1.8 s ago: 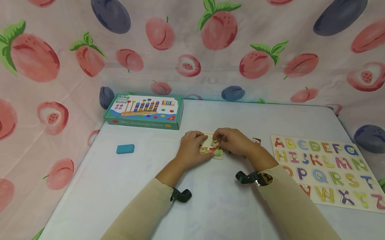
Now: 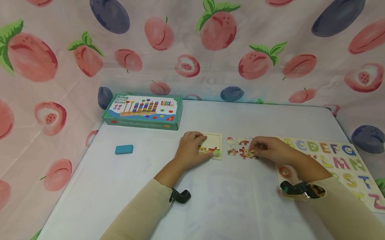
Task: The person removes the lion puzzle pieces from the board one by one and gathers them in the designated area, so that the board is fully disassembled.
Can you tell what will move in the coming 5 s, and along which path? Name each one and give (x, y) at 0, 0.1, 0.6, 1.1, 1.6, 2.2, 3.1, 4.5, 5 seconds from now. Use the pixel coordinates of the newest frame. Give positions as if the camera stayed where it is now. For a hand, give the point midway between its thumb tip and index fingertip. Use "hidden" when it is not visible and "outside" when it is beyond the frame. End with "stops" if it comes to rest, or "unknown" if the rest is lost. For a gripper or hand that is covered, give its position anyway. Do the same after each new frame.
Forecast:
left hand: (210, 145) (210, 145) (210, 145) (210, 145) (209, 145) (199, 146) stops
right hand: (252, 151) (253, 152) (253, 152) (254, 150) (248, 145) (223, 142) (202, 146) stops

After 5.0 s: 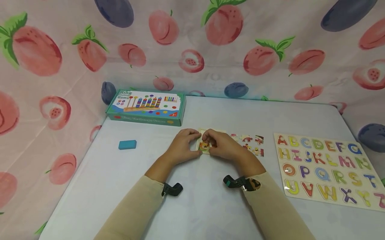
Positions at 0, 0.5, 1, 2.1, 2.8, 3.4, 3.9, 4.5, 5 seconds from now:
orange and green corner puzzle piece: (205, 147) (205, 145) (213, 147) (234, 160) stops
right hand: (208, 145) (206, 141) (216, 142) (236, 156) (233, 148) (216, 145) (210, 145) stops

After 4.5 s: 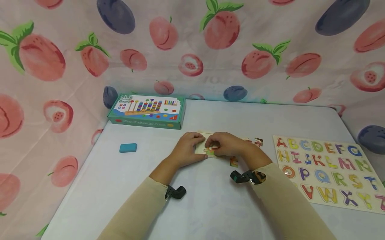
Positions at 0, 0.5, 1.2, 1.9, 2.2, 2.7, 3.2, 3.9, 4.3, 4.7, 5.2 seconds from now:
orange and green edge puzzle piece: (210, 151) (210, 151) (210, 151) (212, 149) (215, 150) (223, 154) (232, 158) (245, 163) (246, 164) stops
right hand: (211, 150) (211, 149) (210, 149) (213, 146) (216, 147) (223, 151) (232, 155) (245, 161) (247, 163) (246, 163) (247, 159)

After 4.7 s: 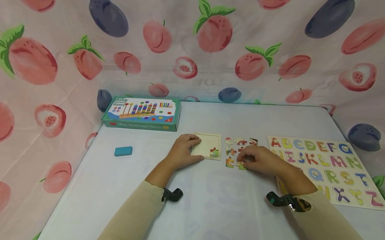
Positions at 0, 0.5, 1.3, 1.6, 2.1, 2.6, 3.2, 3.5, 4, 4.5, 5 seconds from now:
green and red corner puzzle piece: (214, 153) (214, 153) (214, 153) (214, 153) (215, 153) (215, 153) (215, 153) (216, 154) (222, 156) (237, 158) (254, 163)
right hand: (242, 163) (242, 159) (223, 150) (217, 150) (215, 152) (215, 153) (214, 151) (215, 150) (223, 152) (238, 154) (255, 161)

